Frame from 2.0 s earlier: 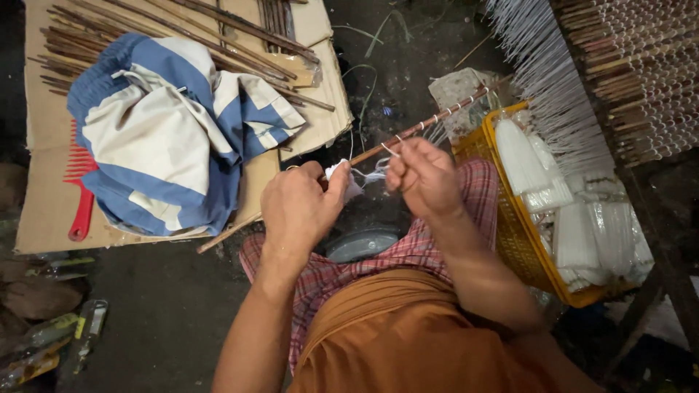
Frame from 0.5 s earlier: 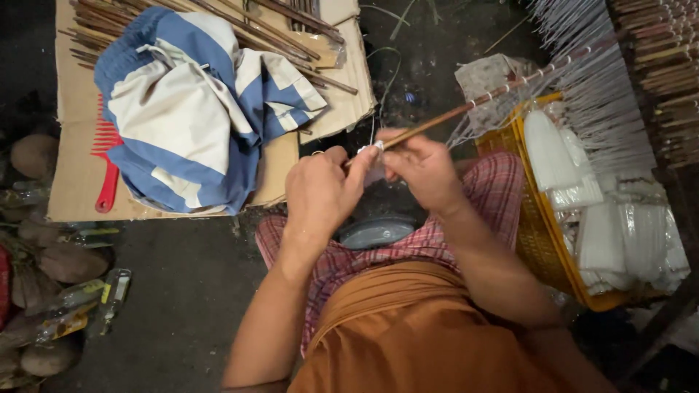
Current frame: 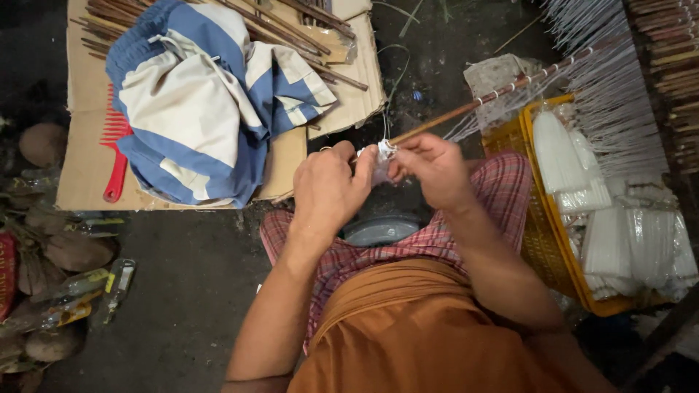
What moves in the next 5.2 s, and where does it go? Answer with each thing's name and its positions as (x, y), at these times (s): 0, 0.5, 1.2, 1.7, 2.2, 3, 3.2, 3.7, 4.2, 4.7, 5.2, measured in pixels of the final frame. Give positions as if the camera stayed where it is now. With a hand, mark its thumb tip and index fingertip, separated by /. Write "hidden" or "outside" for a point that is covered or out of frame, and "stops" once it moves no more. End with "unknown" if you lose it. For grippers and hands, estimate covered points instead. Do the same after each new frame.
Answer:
wooden stick with white wick loops: (464, 109) (463, 111) (452, 122) (444, 125) (442, 125) (447, 128) (441, 129) (446, 136) (452, 136) (448, 132) (453, 110)
bundle of white wick strings: (382, 156) (384, 160) (376, 165) (373, 165) (377, 167) (375, 164) (375, 164) (372, 167) (379, 172) (384, 168) (370, 163)
left hand: (371, 148)/(350, 169) (372, 149)/(352, 169) (389, 152)/(346, 171) (375, 154)/(353, 174) (371, 152)/(352, 173) (387, 154)/(347, 175) (383, 154)/(345, 173) (390, 160)/(352, 176) (393, 160)/(353, 176) (388, 158)/(355, 174) (376, 145)/(347, 166)
right hand: (397, 153)/(394, 146) (394, 158)/(398, 147) (433, 134)/(423, 139) (386, 168)/(389, 156) (415, 145)/(413, 145) (423, 148)/(420, 150) (429, 145)/(423, 147) (433, 158)/(421, 157) (448, 156)/(444, 161) (479, 143)/(474, 142) (446, 170)/(441, 174)

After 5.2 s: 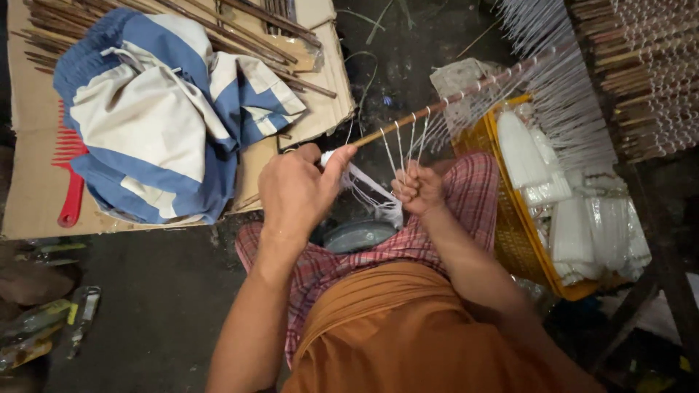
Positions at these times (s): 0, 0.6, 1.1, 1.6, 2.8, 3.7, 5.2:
wooden stick with white wick loops: (421, 114) (417, 113) (411, 122) (421, 124) (452, 117) (452, 117) (445, 122)
left hand: (348, 151)/(321, 174) (352, 149)/(327, 171) (350, 157)/(333, 157) (350, 162)/(329, 158) (358, 162)/(333, 183) (361, 164)/(340, 179) (354, 165)/(332, 183)
right hand: (419, 172)/(415, 176) (390, 183)/(391, 180) (398, 160)/(400, 132) (386, 140)/(378, 144) (371, 176)/(373, 165) (384, 163)/(376, 163) (402, 148)/(395, 157)

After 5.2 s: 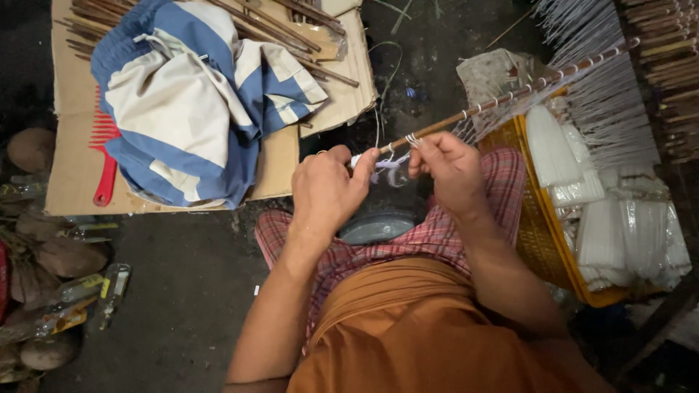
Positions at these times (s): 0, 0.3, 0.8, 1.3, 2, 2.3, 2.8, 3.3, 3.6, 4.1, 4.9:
wooden stick with white wick loops: (470, 112) (473, 113) (476, 117) (496, 122) (512, 117) (548, 79) (515, 80) (507, 81) (508, 76) (499, 80) (498, 82)
bundle of white wick strings: (371, 165) (367, 162) (367, 165) (375, 170) (378, 161) (384, 151) (384, 147) (390, 160) (389, 157) (387, 161) (387, 166)
left hand: (373, 154)/(350, 172) (378, 156)/(348, 171) (380, 153)/(343, 171) (395, 159)/(353, 178) (397, 156)/(363, 170) (404, 134)/(369, 155) (392, 137)/(377, 125) (376, 154)/(389, 142) (373, 161)/(389, 138) (372, 161)/(392, 143) (372, 164)/(393, 150)
right hand: (423, 139)/(415, 148) (422, 141)/(417, 145) (432, 138)/(426, 143) (454, 157)/(449, 167) (479, 152)/(472, 163) (447, 168)/(443, 176) (407, 217)/(403, 216) (411, 134)/(406, 138) (407, 142)/(389, 138) (400, 157)/(397, 149) (435, 135)/(430, 135)

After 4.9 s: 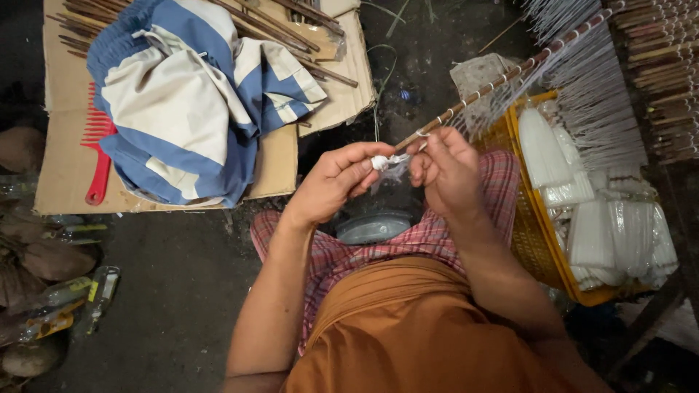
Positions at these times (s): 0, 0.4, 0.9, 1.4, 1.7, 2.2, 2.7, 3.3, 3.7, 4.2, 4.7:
wooden stick with white wick loops: (494, 84) (501, 86) (501, 92) (489, 96) (508, 97) (491, 95) (489, 98) (487, 97) (491, 96) (487, 102) (494, 92)
left hand: (370, 163)/(391, 150) (369, 163)/(389, 151) (372, 164)/(391, 154) (368, 164)/(386, 153) (372, 171)/(394, 152) (372, 176)/(397, 152) (372, 177)/(394, 155) (372, 180)/(398, 156) (371, 180)/(395, 158) (372, 178)/(395, 160) (363, 174)/(387, 154)
right hand: (432, 135)/(427, 135) (396, 163)/(398, 154) (413, 156)/(413, 151) (416, 154)/(410, 156) (391, 172)/(394, 175) (404, 164)/(402, 168) (418, 149)/(414, 156) (411, 165)/(408, 168) (404, 175)/(402, 175) (424, 152)/(422, 156) (412, 160)/(404, 174)

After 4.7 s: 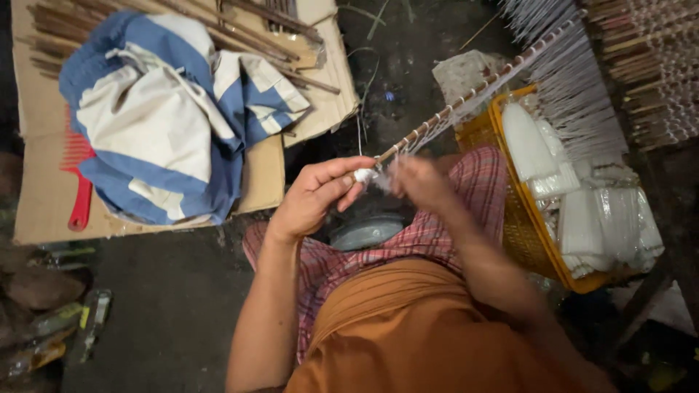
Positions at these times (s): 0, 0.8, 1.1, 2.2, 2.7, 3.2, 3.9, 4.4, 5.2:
wooden stick with white wick loops: (472, 94) (492, 97) (478, 98) (495, 72) (505, 69) (491, 71) (457, 80) (461, 92) outside
bundle of white wick strings: (367, 176) (372, 171) (370, 174) (372, 163) (373, 165) (383, 164) (384, 173) (394, 176) (336, 219)
left hand: (349, 182)/(371, 161) (358, 175)/(376, 154) (355, 174)/(372, 156) (361, 161)/(371, 149) (359, 158)/(369, 146) (374, 161)/(382, 149) (385, 185)/(387, 162) (397, 178)/(394, 179) (331, 208)/(331, 211)
right hand: (398, 163)/(392, 178) (385, 169)/(380, 153) (393, 161)/(389, 159) (385, 180)/(386, 173) (392, 177)/(398, 177) (404, 143)/(398, 148) (411, 143)/(410, 148) (428, 134)/(428, 139) outside

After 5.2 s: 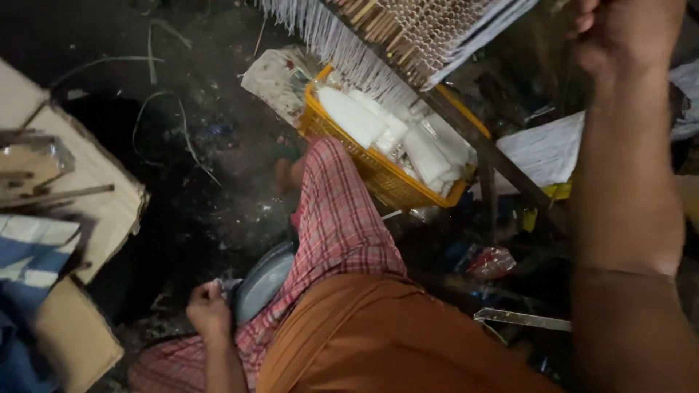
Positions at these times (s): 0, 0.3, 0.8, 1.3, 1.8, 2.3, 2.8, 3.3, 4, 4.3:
wooden stick with white wick loops: (557, 7) (567, 20) (504, 33) (480, 23) (483, 12) (483, 12) hidden hidden hidden hidden
bundle of white wick strings: (226, 287) (231, 278) (225, 286) (224, 285) (228, 285) (233, 283) (187, 335) outside outside outside
bare wooden stick: hidden hidden hidden hidden hidden hidden hidden outside (64, 332) (164, 391)
left hand: (214, 281)/(216, 283) (214, 283)/(215, 285) (210, 287)/(209, 290) (211, 292)/(213, 295) (210, 291)/(211, 294) (217, 286)/(219, 285) (190, 332)/(197, 334) outside outside outside
right hand: outside (560, 31)/(563, 43) (466, 87)/(472, 95) (449, 77)/(450, 84) (451, 88)/(445, 93) (448, 85)/(459, 67) (271, 110)/(263, 93) outside (279, 245)/(264, 236) (291, 282)/(276, 275)

